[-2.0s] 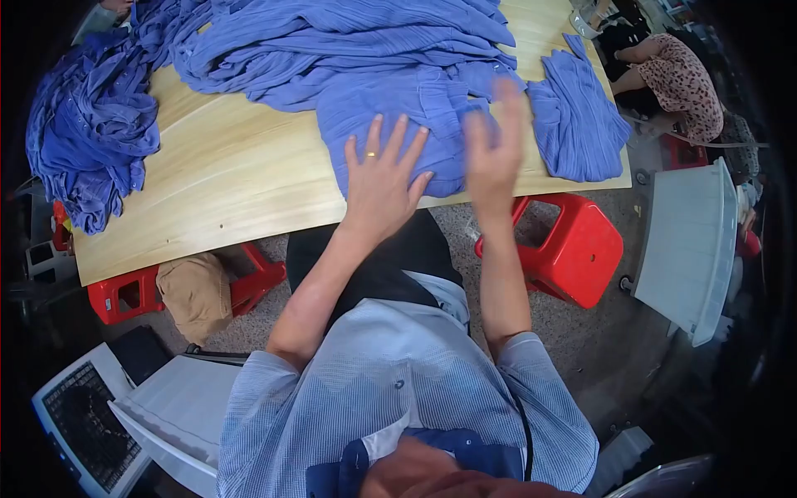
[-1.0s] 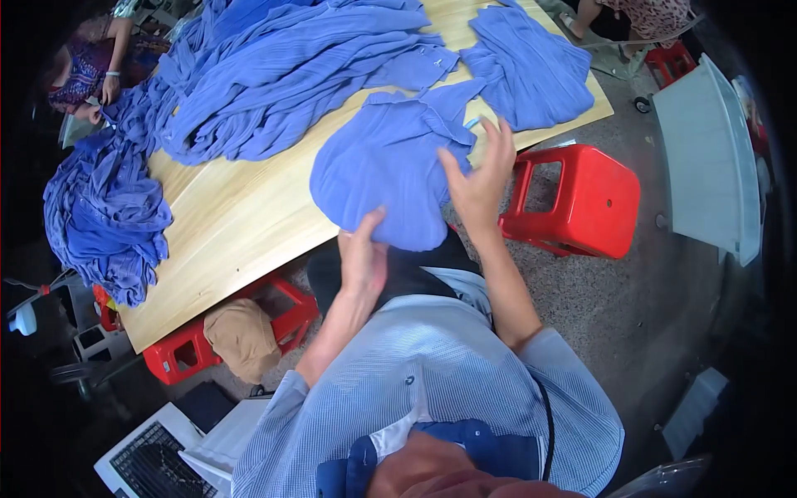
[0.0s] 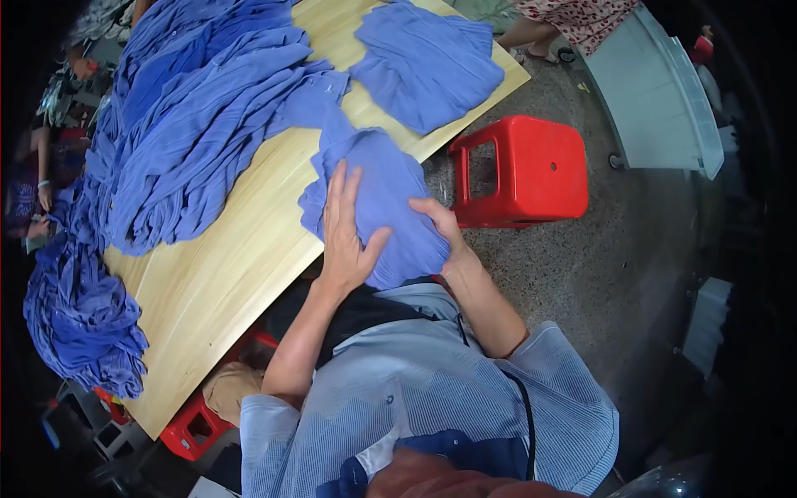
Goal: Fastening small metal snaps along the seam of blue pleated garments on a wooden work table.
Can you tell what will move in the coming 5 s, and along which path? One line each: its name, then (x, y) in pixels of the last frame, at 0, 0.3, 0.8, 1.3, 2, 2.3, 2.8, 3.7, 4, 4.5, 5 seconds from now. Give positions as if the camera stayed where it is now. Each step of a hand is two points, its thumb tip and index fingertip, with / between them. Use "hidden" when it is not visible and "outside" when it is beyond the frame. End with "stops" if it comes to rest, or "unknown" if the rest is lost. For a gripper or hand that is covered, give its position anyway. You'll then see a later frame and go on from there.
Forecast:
folded blue pleated garment: (377, 205) (385, 145) (427, 66) (430, 62) (434, 57) (441, 46) stops
blue pleated garment with metal snaps: hidden hidden hidden hidden hidden hidden (194, 150) (194, 146) (188, 171) (229, 221) (252, 221)
left hand: (391, 228)/(358, 170) (392, 162)/(342, 106) (469, 71)/(436, 31) (466, 49)/(437, 15) (416, 54)/(411, 28) (259, 160)/(244, 132) (236, 180)/(221, 158) (173, 206)/(172, 189) (160, 255)/(153, 222) (182, 305)/(184, 315) (212, 313)/(197, 308)
right hand: (411, 198)/(377, 195) (430, 110)/(377, 102) (481, 14)/(443, 27) (471, 56)/(492, 40) (434, 39)/(456, 17) (440, 29)/(465, 8) (263, 110)/(225, 62) (259, 56)/(245, 59) (288, 70)/(275, 68) (336, 140)/(342, 122) (380, 149)/(363, 144)

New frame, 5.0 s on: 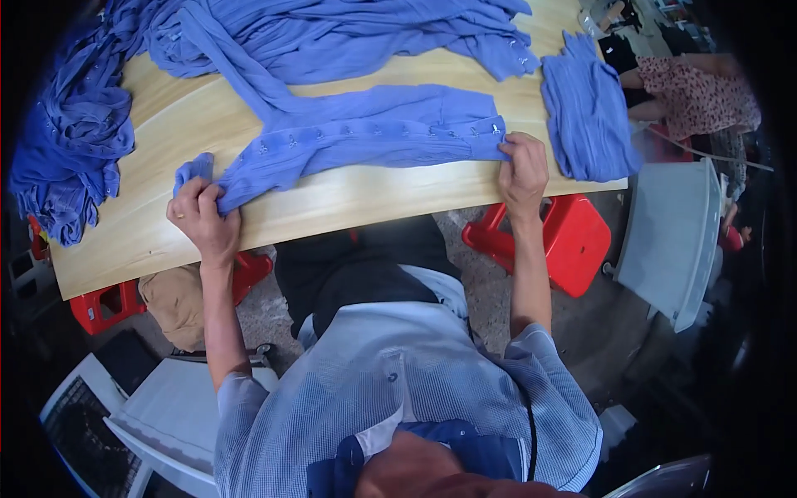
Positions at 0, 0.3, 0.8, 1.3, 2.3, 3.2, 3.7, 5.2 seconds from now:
blue pleated garment with metal snaps: (361, 131) (357, 135) (336, 140) (337, 142) (135, 196) (178, 121) hidden (331, 159)
left hand: (229, 197)/(219, 182) (215, 233)/(209, 212) (251, 189)/(255, 163) (350, 165)/(345, 112) (72, 238)/(84, 212) unknown
right hand: (513, 158)/(509, 145) (508, 172)/(502, 153) (469, 135)/(477, 127) (461, 85)/(477, 71) (535, 229)/(530, 149) unknown

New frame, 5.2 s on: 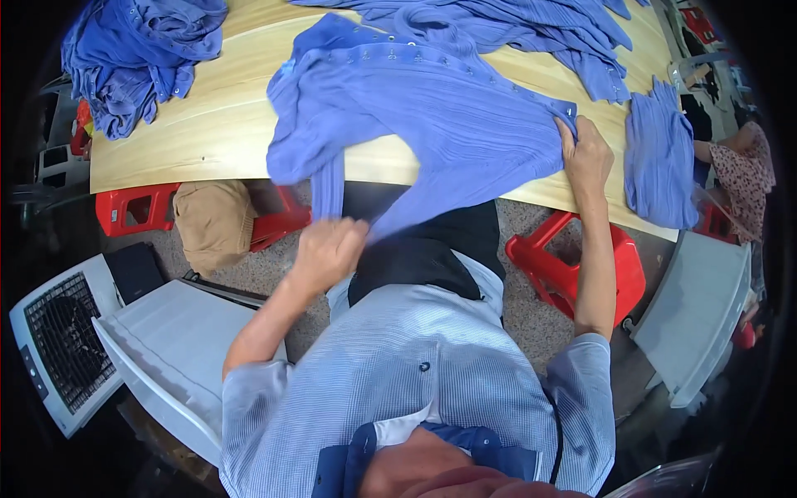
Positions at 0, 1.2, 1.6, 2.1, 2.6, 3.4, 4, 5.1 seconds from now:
blue pleated garment with metal snaps: (417, 118) (433, 134) (446, 136) (459, 146) (436, 143) (388, 136) (385, 135) (378, 147)
left hand: (360, 239)/(359, 230) (287, 158)/(299, 126) (375, 127)/(374, 84) (448, 107)/(452, 82) (481, 104)/(484, 80) (294, 87)/(286, 74) (294, 143)/(282, 140) (324, 189)/(310, 185)
right hand: (557, 119)/(576, 130) (565, 165)/(580, 158) (560, 152)/(573, 151) (552, 169)/(564, 166) (573, 161)/(585, 150) (369, 121)/(354, 109) (329, 136)/(319, 121) (313, 158)/(292, 149)

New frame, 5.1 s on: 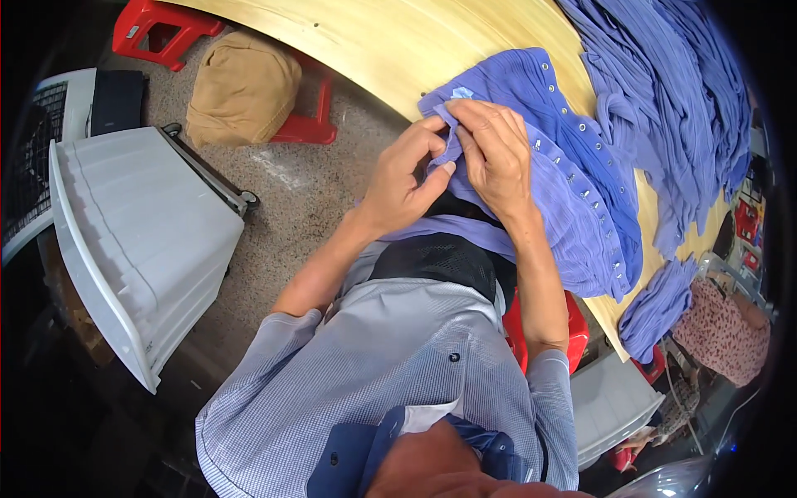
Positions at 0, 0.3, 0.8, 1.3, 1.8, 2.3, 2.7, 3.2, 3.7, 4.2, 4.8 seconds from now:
blue pleated garment with metal snaps: (536, 181) (548, 180) (547, 176) (536, 171) (530, 171) (523, 167) (525, 171) (559, 168) (546, 174) (542, 179) (539, 171)
left hand: (446, 165)/(437, 152) (444, 164)/(435, 153) (450, 159)/(441, 142) (442, 225)/(436, 206) (449, 257)/(461, 211) (412, 251)/(398, 228) (400, 235)/(390, 211) (500, 75)/(488, 32) (509, 72)/(508, 57) (520, 68)/(522, 55) (522, 67)/(519, 51)
right hand: (457, 128)/(452, 105) (472, 137)/(475, 114) (495, 126)/(505, 115) (478, 195)/(477, 168) (513, 206)/(518, 194) (572, 197)/(581, 195) (633, 239)/(646, 242) (539, 164)/(544, 152) (547, 134)/(552, 126) (512, 103)/(518, 96) (501, 114)/(506, 107)

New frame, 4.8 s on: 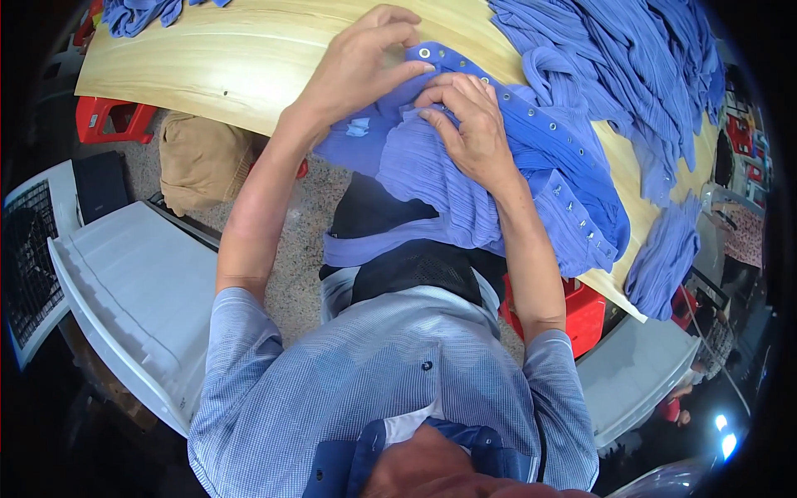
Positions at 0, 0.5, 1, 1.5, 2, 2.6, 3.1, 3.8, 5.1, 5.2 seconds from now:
left hand: (427, 59)/(419, 43) (391, 41)/(390, 32) (403, 87)/(412, 78) (396, 97)/(417, 83) (399, 97)/(424, 89) (397, 110)/(411, 100) (403, 102)/(415, 88) (384, 123)/(392, 90) (384, 84)/(376, 71) (384, 87)/(384, 73)
right hand: (424, 114)/(426, 107) (447, 108)/(448, 99) (427, 110)/(424, 100) (435, 99)/(436, 85) (439, 108)/(437, 92) (436, 134)/(436, 124) (437, 109)/(441, 97) (400, 108)/(394, 95) (403, 122)/(405, 107) (403, 116)/(405, 102)

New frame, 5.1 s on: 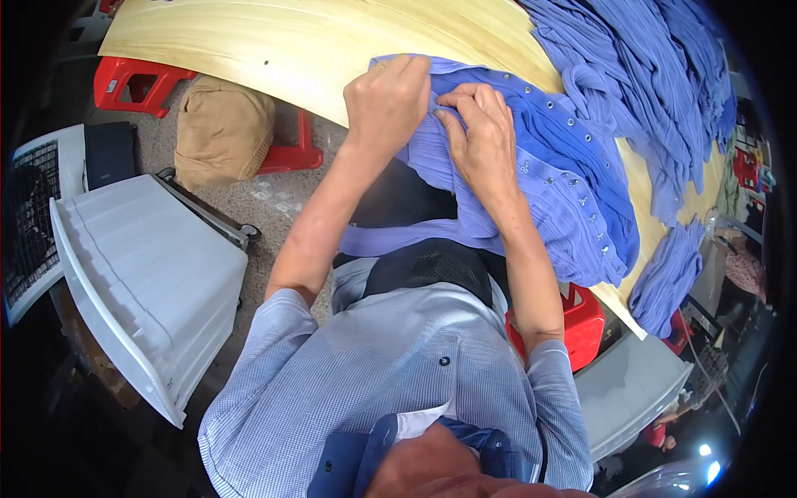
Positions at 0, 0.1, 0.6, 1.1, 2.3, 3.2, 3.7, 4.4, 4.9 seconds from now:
left hand: (427, 78)/(422, 64) (427, 80)/(430, 67) (432, 77)/(434, 73) (431, 73)/(431, 67) (392, 103)/(419, 79) (431, 69)/(439, 60) (436, 74)/(442, 63) (432, 75)/(443, 64) (425, 87)/(447, 69)
right hand: (442, 116)/(446, 102) (442, 110)/(446, 97) (444, 83)/(452, 78) (444, 82)/(453, 77) (464, 107)/(465, 93) (451, 85)/(457, 76) (453, 77)/(457, 69) (456, 79)/(456, 68) (474, 99)/(471, 86)

